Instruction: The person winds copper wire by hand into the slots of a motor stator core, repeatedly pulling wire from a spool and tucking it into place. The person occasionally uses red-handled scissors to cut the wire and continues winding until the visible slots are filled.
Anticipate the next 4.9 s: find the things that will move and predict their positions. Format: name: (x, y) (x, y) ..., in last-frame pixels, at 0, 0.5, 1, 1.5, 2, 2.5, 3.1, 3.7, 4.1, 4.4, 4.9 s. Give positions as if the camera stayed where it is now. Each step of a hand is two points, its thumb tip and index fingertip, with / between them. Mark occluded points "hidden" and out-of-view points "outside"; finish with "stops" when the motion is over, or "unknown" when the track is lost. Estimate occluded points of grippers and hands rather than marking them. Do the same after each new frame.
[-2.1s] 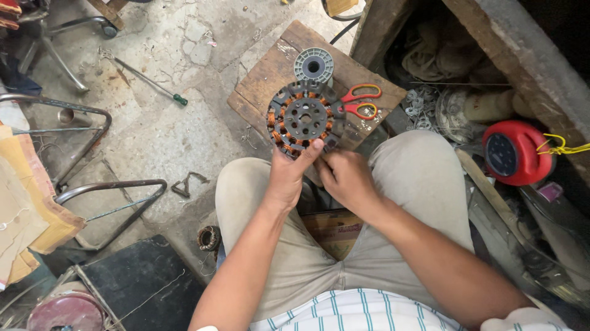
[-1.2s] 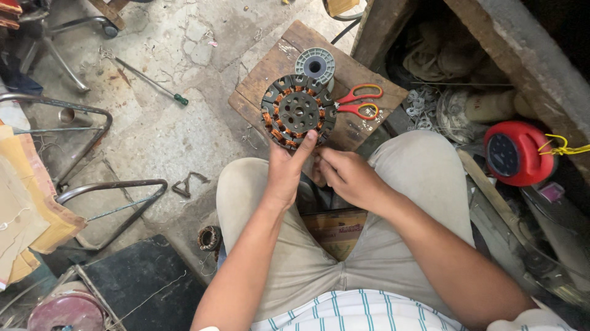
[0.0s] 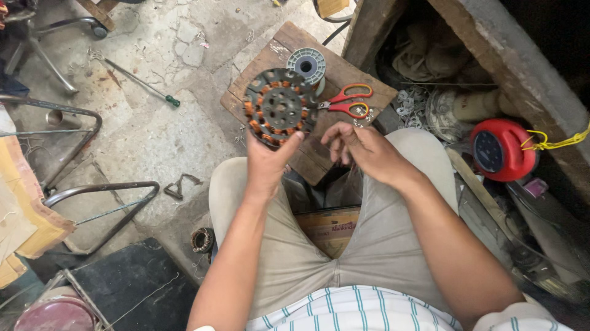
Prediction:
round motor stator with copper coils: (280, 108) (222, 104) (263, 107) (279, 110) (286, 112) (296, 113) (287, 107) (294, 111) (289, 111) (283, 111) (292, 112)
left hand: (299, 136)/(278, 116) (247, 127)/(216, 104) (284, 133)/(259, 110) (295, 136)/(277, 113) (301, 138)/(285, 115) (295, 136)/(290, 114) (293, 130)/(280, 109) (299, 134)/(287, 112) (311, 144)/(296, 115) (302, 139)/(285, 115) (306, 141)/(294, 114)
right hand: (341, 129)/(326, 144) (431, 74)/(440, 103) (316, 142)/(317, 123) (315, 144)/(322, 148) (318, 144)/(325, 152) (314, 153)/(320, 157) (314, 156)/(306, 148) (328, 132)/(315, 141) (326, 135)/(318, 142) (320, 142)/(324, 143) (315, 146)/(322, 156)

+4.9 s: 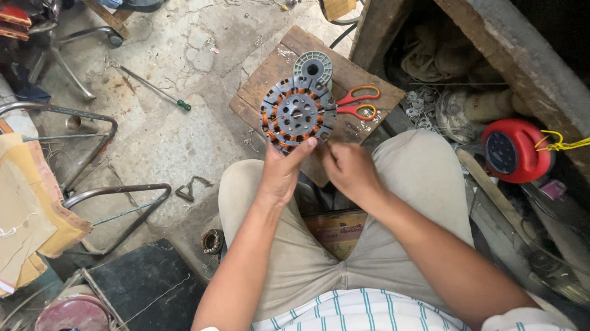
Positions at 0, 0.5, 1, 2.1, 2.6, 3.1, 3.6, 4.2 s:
right hand: (321, 148)/(329, 157) (318, 164)/(317, 163) (342, 129)/(333, 142) (316, 166)/(316, 164) (336, 131)/(324, 144) (330, 141)/(330, 153) (318, 161)/(318, 159) (330, 137)/(323, 148)

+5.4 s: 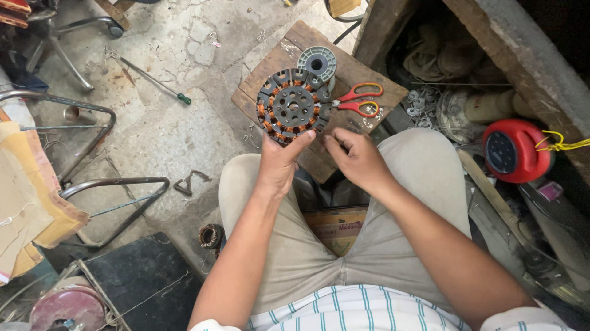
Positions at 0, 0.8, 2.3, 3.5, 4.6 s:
round motor stator with copper coils: (294, 107) (304, 107) (301, 109) (316, 132) (302, 127)
left hand: (311, 136)/(294, 109) (315, 135)/(302, 112) (319, 142)/(308, 117) (329, 159)/(316, 130) (317, 159)/(298, 123)
right hand: (326, 141)/(327, 150) (320, 159)/(324, 160) (338, 138)/(335, 146) (345, 139)/(339, 156) (337, 152)/(332, 163)

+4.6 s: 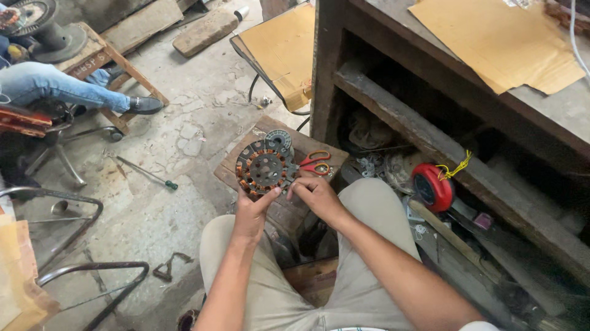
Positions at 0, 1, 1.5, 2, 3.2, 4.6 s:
right hand: (295, 188)/(293, 198) (288, 183)/(289, 191) (285, 186)/(291, 189) (284, 196)/(284, 194) (290, 186)/(288, 189) (297, 161)/(288, 151)

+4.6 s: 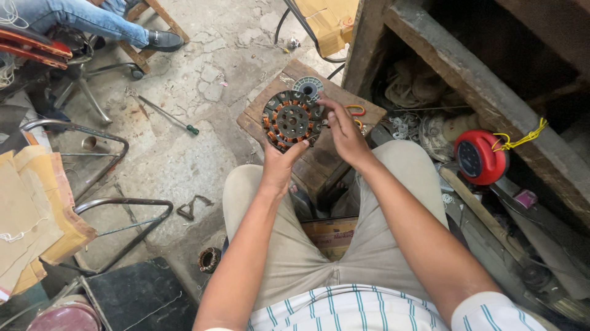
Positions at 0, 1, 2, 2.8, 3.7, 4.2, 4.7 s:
round motor stator with copper coils: (292, 120) (271, 110) (255, 108) stops
left hand: (305, 144)/(295, 122) (282, 127)/(276, 113) (263, 130)/(255, 111) stops
right hand: (329, 114)/(319, 103) (295, 112)/(287, 94) (333, 55)/(332, 31) (320, 59)/(314, 58) (324, 95)/(326, 65) (310, 72)/(307, 75) (351, 49)/(352, 23)

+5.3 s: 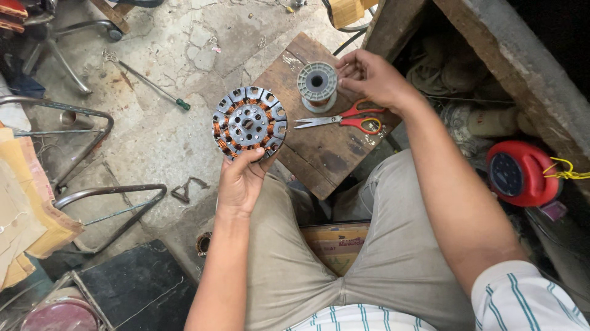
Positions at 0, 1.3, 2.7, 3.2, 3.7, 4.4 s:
round motor stator with copper coils: (249, 124) (241, 126) (301, 150) (303, 147) stops
thin copper wire strand: hidden hidden (423, 82) (420, 74) (418, 81) (401, 69)
left hand: (258, 152)/(251, 127) (253, 162)/(250, 130) (295, 168)/(299, 146) (299, 171)/(277, 147) (325, 131)/(318, 103) (336, 108)/(337, 73)
right hand: (339, 83)/(337, 67) (354, 76)/(343, 68) (491, 96)/(478, 78) (478, 91)/(466, 72) (465, 95)/(460, 80) (446, 89)/(426, 94)

